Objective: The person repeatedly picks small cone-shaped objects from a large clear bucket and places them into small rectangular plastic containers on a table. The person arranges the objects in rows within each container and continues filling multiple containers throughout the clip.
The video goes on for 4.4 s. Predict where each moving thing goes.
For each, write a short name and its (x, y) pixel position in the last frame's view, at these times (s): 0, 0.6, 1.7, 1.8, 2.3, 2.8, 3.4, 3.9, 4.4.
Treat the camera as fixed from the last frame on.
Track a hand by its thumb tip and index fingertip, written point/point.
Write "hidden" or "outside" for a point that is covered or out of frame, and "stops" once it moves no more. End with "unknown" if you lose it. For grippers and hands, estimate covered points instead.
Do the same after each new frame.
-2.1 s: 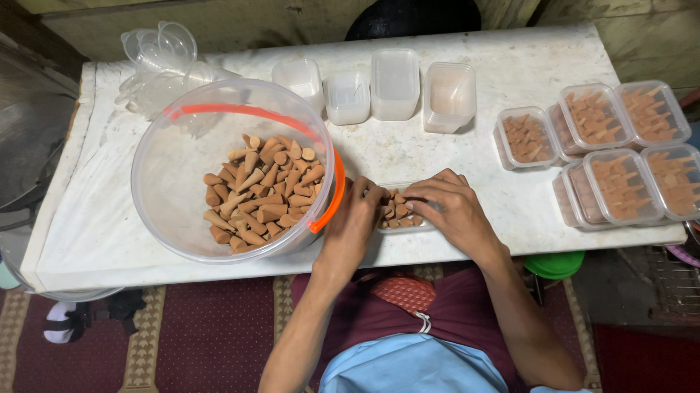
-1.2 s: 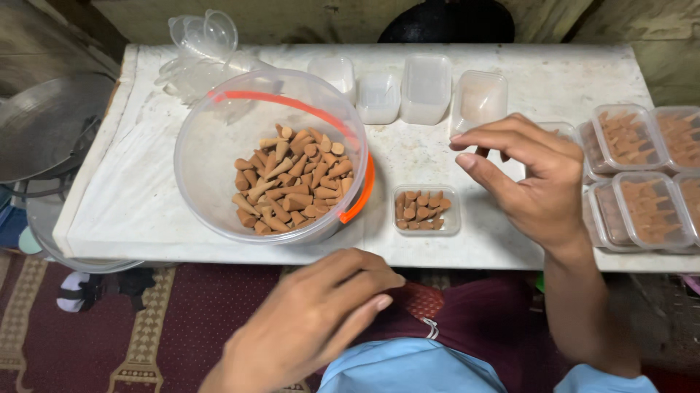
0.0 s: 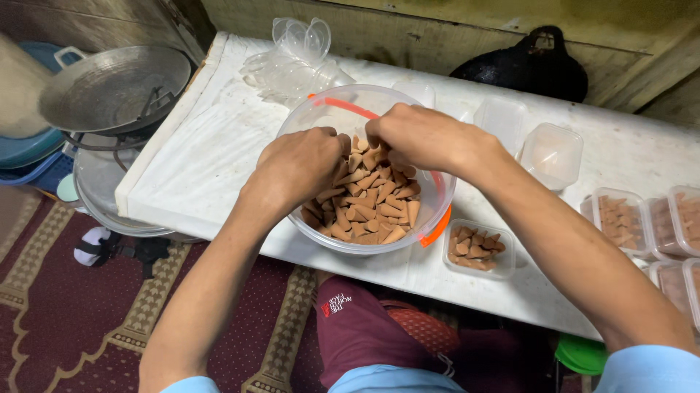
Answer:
light tan cone: hidden hidden hidden hidden (319, 120) (321, 122) (378, 173) (471, 209) hidden
brown cone: hidden hidden hidden hidden hidden (375, 159) (437, 160) (516, 205) (548, 246)
left hand: (331, 160)/(338, 153) (352, 165)/(357, 158) (315, 167)/(322, 161) (327, 167)/(335, 156) (324, 126)/(303, 114) (325, 130)/(304, 114) (382, 180)/(392, 159) (466, 210)/(479, 197) (515, 278)/(534, 265)
right hand: (399, 162)/(390, 152) (407, 168)/(399, 161) (375, 160)/(373, 149) (376, 163)/(374, 156) (332, 185)/(333, 178) (396, 151)/(388, 137) (434, 169)/(422, 146) (523, 215)/(520, 185) (550, 252)/(551, 233)

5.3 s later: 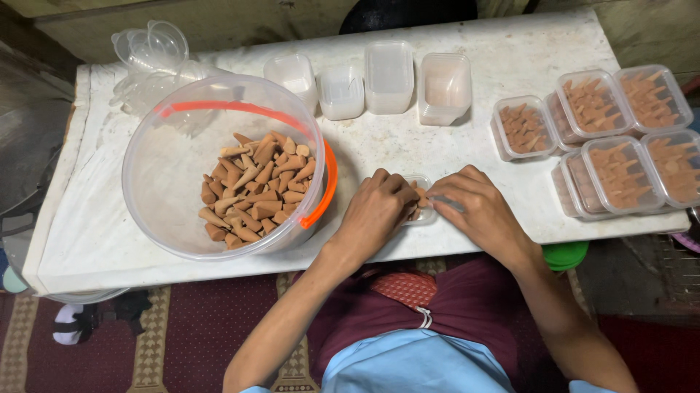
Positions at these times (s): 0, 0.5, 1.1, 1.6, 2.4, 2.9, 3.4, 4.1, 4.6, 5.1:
left hand: (409, 208)/(410, 204) (406, 211)/(403, 204) (405, 207)/(406, 202) (404, 205)/(407, 196) (377, 215)/(386, 208) (376, 221)/(385, 207) (374, 219)/(383, 203) (280, 324)/(308, 292) (201, 178)/(202, 177) (208, 183)/(210, 173)
right hand: (431, 203)/(428, 196) (422, 203)/(423, 203) (424, 203)/(420, 200) (427, 199)/(422, 195) (426, 210)/(415, 206) (426, 209)/(415, 205) (429, 203)/(416, 197) (363, 157)/(356, 140) (268, 180)/(269, 185) (289, 203)/(284, 206)

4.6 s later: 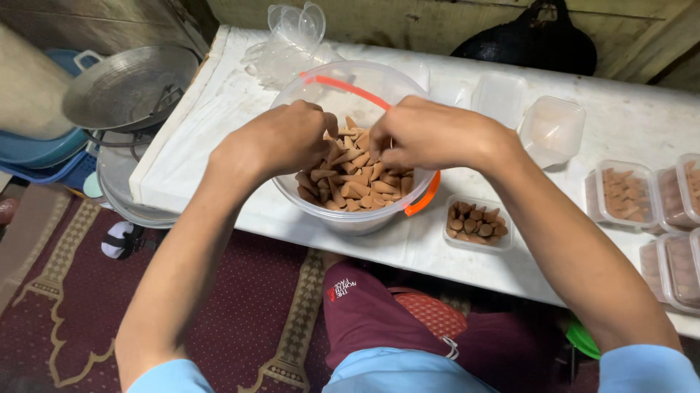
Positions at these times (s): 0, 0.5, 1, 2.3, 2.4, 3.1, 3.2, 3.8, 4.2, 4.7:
left hand: (326, 142)/(323, 142) (324, 149)/(325, 141) (322, 151)/(319, 143) (303, 155)/(310, 151) (303, 154)/(309, 150) (302, 158)/(317, 145) (302, 156)/(316, 142) (307, 135)/(312, 136) (305, 134)/(319, 134) (326, 147)/(334, 125)
right hand: (390, 160)/(383, 165) (387, 189)/(379, 190) (376, 160)/(380, 154) (385, 127)/(376, 128) (386, 129)/(377, 130) (391, 138)/(384, 129) stops

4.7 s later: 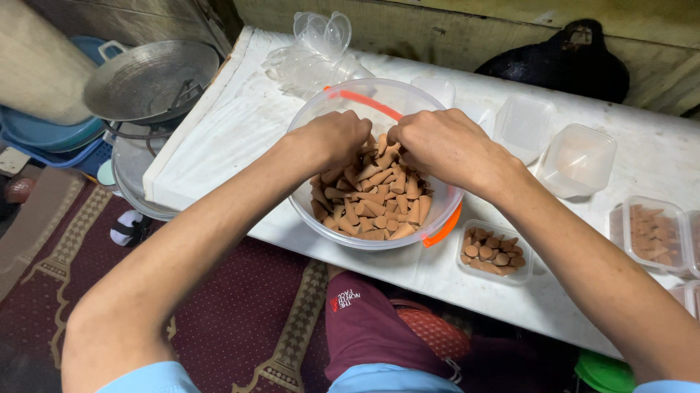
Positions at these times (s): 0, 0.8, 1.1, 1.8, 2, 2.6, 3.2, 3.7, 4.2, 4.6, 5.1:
brown cone: hidden hidden hidden hidden hidden hidden hidden hidden hidden (362, 200) (424, 212)
brown cone: hidden hidden hidden hidden hidden hidden hidden hidden hidden (402, 136) (508, 180)
left hand: (343, 161)/(353, 138) (327, 158)/(342, 155) (332, 154)/(348, 144) (336, 201)/(347, 192) (327, 192)/(342, 181) (337, 223)/(353, 215) (336, 237)/(336, 223) (348, 238)/(356, 231) (375, 237)/(374, 233) (353, 203)/(349, 197) (424, 222)/(430, 195)
right hand: (413, 159)/(408, 153) (414, 156)/(409, 152) (415, 155)/(407, 150) (406, 157)/(403, 152) (406, 156)/(402, 151) (407, 156)/(402, 151) (406, 157)/(402, 149) (405, 157)/(402, 148) (406, 155)/(403, 148) (402, 144)/(397, 138) (518, 192)/(523, 157)

